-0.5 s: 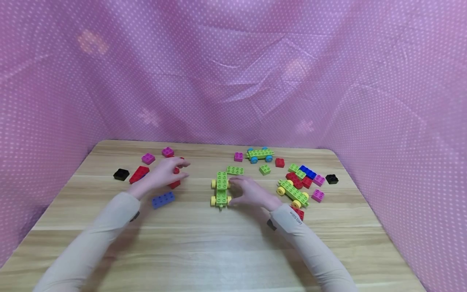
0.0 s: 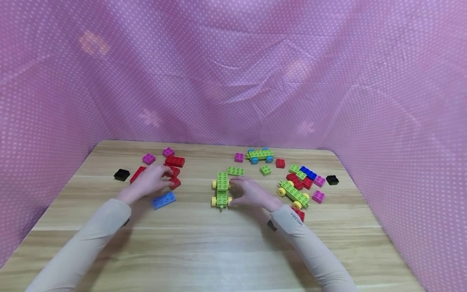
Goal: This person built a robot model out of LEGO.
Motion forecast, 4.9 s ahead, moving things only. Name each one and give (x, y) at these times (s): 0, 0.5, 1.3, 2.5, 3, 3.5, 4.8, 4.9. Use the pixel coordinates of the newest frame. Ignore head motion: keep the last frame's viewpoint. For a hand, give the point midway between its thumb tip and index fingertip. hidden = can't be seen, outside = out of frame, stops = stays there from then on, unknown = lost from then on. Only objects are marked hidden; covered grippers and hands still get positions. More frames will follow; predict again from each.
small red square brick: (174, 183) (174, 182) (182, 175) (215, 172) (220, 171) (223, 173) stops
left hand: (171, 179) (171, 182) (178, 174) (212, 171) (217, 171) stops

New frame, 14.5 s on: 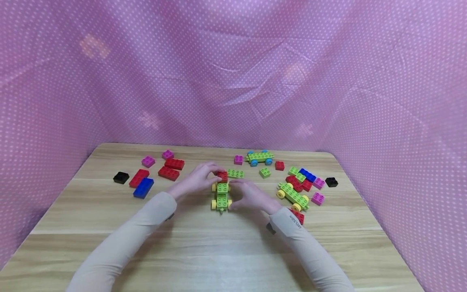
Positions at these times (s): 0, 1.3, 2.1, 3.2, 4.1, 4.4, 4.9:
flat green car base with yellow wheels: (293, 195) (293, 195) (293, 195) (293, 195) (293, 196) (291, 195) (283, 194)

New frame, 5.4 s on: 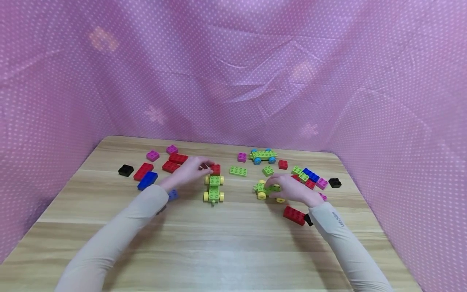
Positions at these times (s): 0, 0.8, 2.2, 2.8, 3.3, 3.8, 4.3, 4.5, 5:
small red square brick: (215, 170) (212, 160) (210, 153) stops
green yellow-wheeled car base with stacked green bricks: (215, 188) (212, 178) (209, 170) stops
flat green car base with yellow wheels: (271, 192) (260, 194) (252, 203) (243, 203) (238, 201) (231, 198) stops
left hand: (211, 168) (207, 159) (205, 151) (206, 152) (215, 174) (219, 203) (221, 206) stops
right hand: (265, 192) (259, 194) (257, 200) (245, 203) (241, 201) (233, 198) (233, 197) (233, 196) (241, 184)

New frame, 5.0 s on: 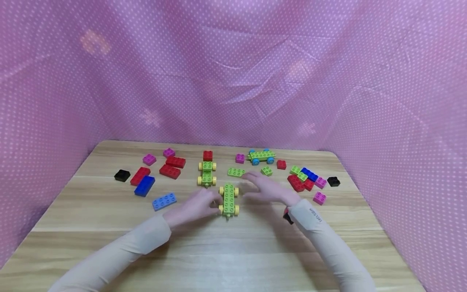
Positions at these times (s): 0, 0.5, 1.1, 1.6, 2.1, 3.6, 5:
right hand: (239, 185) (259, 169) (261, 172) (261, 173) (262, 174) (239, 162) (240, 165)

